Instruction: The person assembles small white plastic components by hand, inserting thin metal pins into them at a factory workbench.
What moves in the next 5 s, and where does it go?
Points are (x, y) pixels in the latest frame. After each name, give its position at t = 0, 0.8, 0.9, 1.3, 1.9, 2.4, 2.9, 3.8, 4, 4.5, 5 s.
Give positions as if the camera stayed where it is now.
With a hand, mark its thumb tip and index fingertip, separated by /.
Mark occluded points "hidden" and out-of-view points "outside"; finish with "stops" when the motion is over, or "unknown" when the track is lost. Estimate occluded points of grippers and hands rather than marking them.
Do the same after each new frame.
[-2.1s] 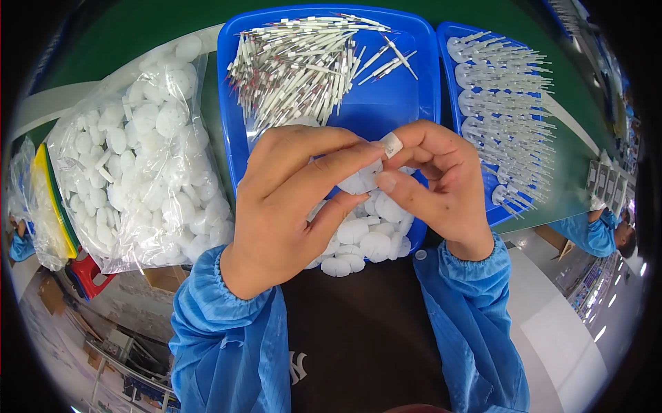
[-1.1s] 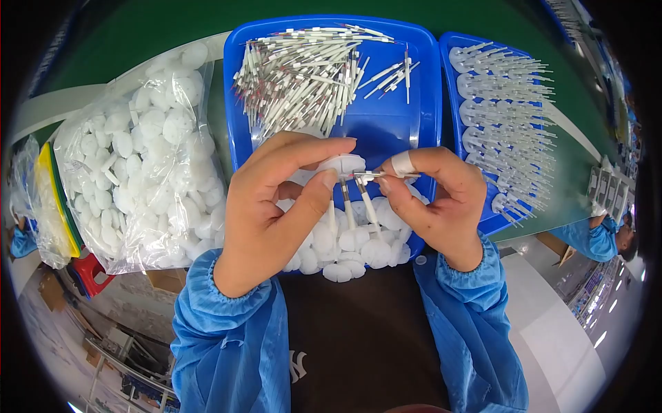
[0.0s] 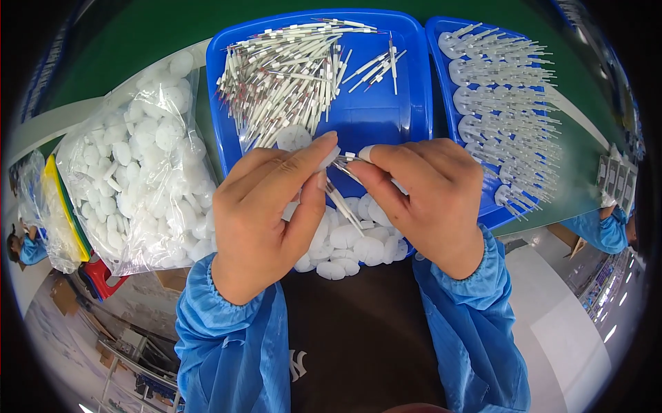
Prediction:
white plastic disc: (327, 158) (330, 177) (343, 183) (344, 189) (335, 191) (303, 164) (319, 156) (315, 156) (310, 162) (340, 167) (351, 178)
thin white-sleeved metal pin: hidden hidden hidden hidden hidden (373, 202) (365, 174) (344, 157) (336, 159) (372, 165) hidden
left hand: (316, 179)/(333, 140) (341, 197)/(341, 143) (344, 199)/(352, 150) (347, 206)/(362, 163) (347, 222)/(363, 176) (295, 171)/(324, 136) (312, 176)/(323, 135) (308, 176)/(315, 137) (303, 182)/(309, 143) (329, 191)/(326, 142) (336, 197)/(350, 168)
right hand: (360, 170)/(373, 158) (373, 183)/(380, 142) (366, 191)/(369, 148) (358, 198)/(362, 158) (406, 119)/(408, 107) (383, 179)/(378, 157) (384, 193)/(380, 174) (362, 174)/(373, 160) (358, 180)/(358, 165) (385, 179)/(390, 164) (359, 190)/(365, 147)

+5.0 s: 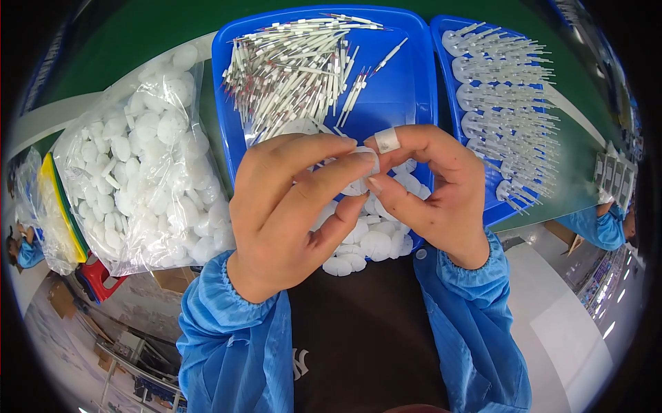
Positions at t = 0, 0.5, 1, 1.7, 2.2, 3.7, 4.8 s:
white plastic disc: (359, 170) (366, 167) (358, 140) (374, 152) (491, 191) (494, 171) (494, 171)
white plastic disc: hidden hidden hidden hidden hidden (365, 165) (341, 152)
thin white-sleeved metal pin: hidden hidden hidden hidden hidden (403, 180) (381, 179)
left hand: (342, 190)/(358, 159) (344, 192)/(364, 161) (317, 167)/(349, 104) (339, 159)/(351, 147) (328, 160)/(342, 138) (359, 194)/(362, 145) (339, 165)/(345, 126)
right hand: (365, 183)/(372, 140) (378, 182)/(380, 145) (384, 157)/(382, 144) (392, 156)/(386, 149) (477, 196)/(486, 199) (392, 187)/(401, 166) (367, 184)/(378, 164)

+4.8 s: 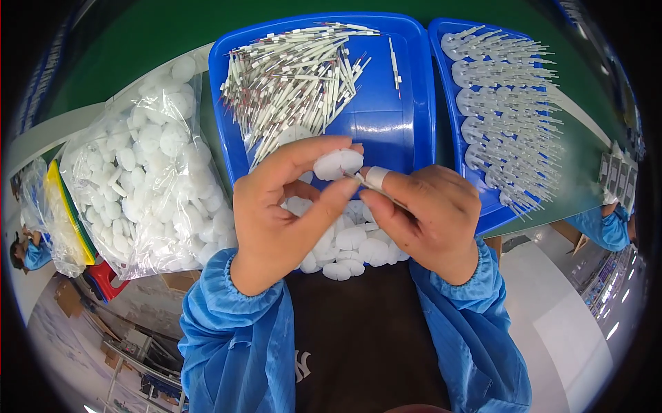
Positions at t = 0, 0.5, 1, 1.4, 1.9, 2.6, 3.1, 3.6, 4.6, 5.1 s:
white plastic disc: (338, 164) (336, 158) (335, 168) (339, 174) (347, 193) (356, 200) (360, 206) (303, 176) (335, 167) (335, 171)
thin white-sleeved metal pin: (379, 190) (388, 186) (361, 162) (375, 174) hidden hidden hidden hidden hidden hidden
thin white-sleeved metal pin: hidden hidden hidden hidden hidden hidden hidden (405, 116) (380, 180) (356, 164)
left hand: (337, 176)/(343, 139) (337, 176)/(345, 136) (331, 182)/(343, 143) (345, 200)/(340, 144) (348, 204)/(364, 165) (351, 213)/(367, 177) (356, 225)/(372, 181) (317, 194)/(323, 151) (333, 183)/(344, 146) (323, 186)/(337, 151)
right hand: (365, 194)/(375, 175) (372, 192)/(381, 168) (364, 174)/(380, 161) (358, 186)/(370, 161) (362, 198)/(367, 161) (363, 210)/(372, 171) (375, 193)/(380, 174) (399, 136)/(400, 111) (377, 195)/(380, 173) (359, 177)/(374, 169)

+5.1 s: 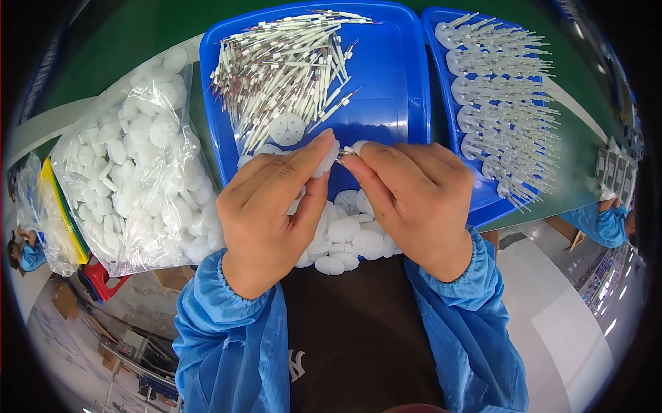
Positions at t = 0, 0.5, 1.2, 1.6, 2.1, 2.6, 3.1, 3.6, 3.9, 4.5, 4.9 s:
white plastic disc: (326, 159) (336, 161) (345, 183) (309, 203) (321, 167) (316, 156) (320, 167) (325, 176) (339, 180) (313, 175) (297, 164)
thin white-sleeved metal pin: (348, 152) (361, 158) hidden hidden hidden hidden hidden hidden hidden hidden hidden
thin white-sleeved metal pin: (338, 105) (338, 105) (338, 105) (344, 131) (354, 174) (360, 167) (344, 159) hidden hidden hidden hidden
thin white-sleeved metal pin: hidden hidden hidden hidden (343, 98) (343, 98) (343, 98) (343, 98) (343, 98) (343, 98) (345, 112)
left hand: (313, 176)/(327, 138) (338, 192)/(332, 136) (338, 198)/(352, 168) (317, 214)/(320, 176) (316, 180)/(319, 136) (315, 174)/(322, 134) (313, 184)/(320, 146) (338, 198)/(337, 146) (341, 202)/(348, 148) (321, 206)/(330, 159) (309, 193)/(304, 157)
right hand: (351, 165)/(366, 157) (360, 169)/(373, 148) (355, 197)/(359, 156) (361, 131)/(352, 116) (363, 185)/(374, 162) (363, 185)/(369, 161) (348, 170)/(361, 159) (357, 182)/(366, 151) (357, 191)/(361, 157) (359, 176)/(361, 152) (371, 123)/(360, 106)

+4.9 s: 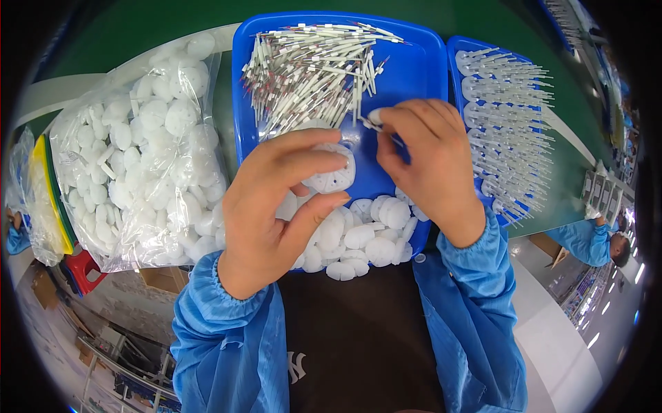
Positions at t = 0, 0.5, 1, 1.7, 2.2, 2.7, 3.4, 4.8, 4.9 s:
white plastic disc: (329, 168) (337, 176) (350, 164) (346, 173) (360, 187) (374, 197) (320, 172) (354, 165) (350, 168)
thin white-sleeved metal pin: (370, 124) (391, 204) (394, 188) (364, 171) hidden hidden hidden hidden hidden
thin white-sleeved metal pin: hidden (364, 107) (364, 107) (364, 107) (364, 107) (364, 107) (389, 128) (382, 165) (376, 166)
left hand: (337, 197)/(338, 162) (346, 183)/(355, 154) (338, 182)/(353, 145) (341, 191)/(349, 156) (363, 211)/(375, 160) (365, 213)/(389, 175) (307, 175)/(331, 144) (340, 185)/(357, 151) (337, 186)/(352, 153)
right hand: (391, 136)/(386, 120) (387, 210)/(390, 190) (391, 202)/(397, 180) (377, 185)/(378, 173) (384, 198)/(391, 160) (388, 206)/(390, 170) (405, 149)/(408, 115) (380, 181)/(392, 168) (383, 180)/(389, 166)

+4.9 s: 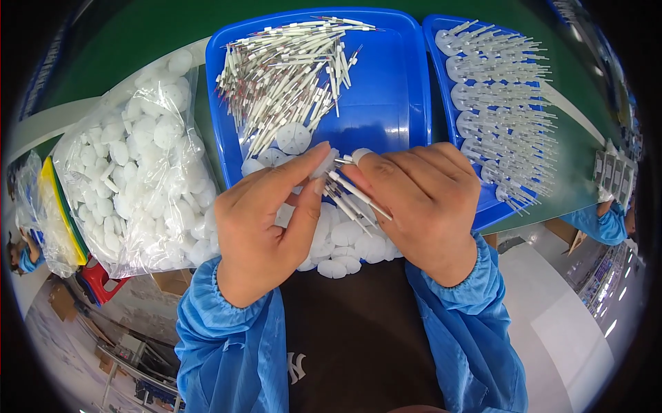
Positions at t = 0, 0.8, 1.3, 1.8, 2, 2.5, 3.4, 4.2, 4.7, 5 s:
white plastic disc: (324, 164) (339, 178) (352, 190) (358, 191) (356, 154) (359, 160) (494, 197) hidden hidden hidden
white plastic disc: hidden hidden hidden hidden hidden hidden (397, 188) (295, 156) (317, 162) (313, 149)
thin white-sleeved metal pin: hidden hidden hidden hidden hidden hidden hidden (379, 56) (369, 172) (402, 165)
left hand: (316, 184)/(324, 149) (336, 196)/(352, 152) (342, 205)/(361, 162) (339, 199)/(368, 154) (311, 169)/(333, 101) (343, 161)/(347, 154) (390, 189)/(403, 170) (295, 173)/(294, 136) (317, 176)/(319, 134) (318, 167)/(311, 123)
right hand: (362, 174)/(365, 159) (358, 191)/(360, 146) (363, 198)/(371, 157) (372, 181)/(372, 159) (383, 165)/(378, 150) (382, 161)/(379, 153) (480, 218)/(484, 228) (401, 76)/(398, 63) (364, 185)/(371, 160) (380, 176)/(404, 146)

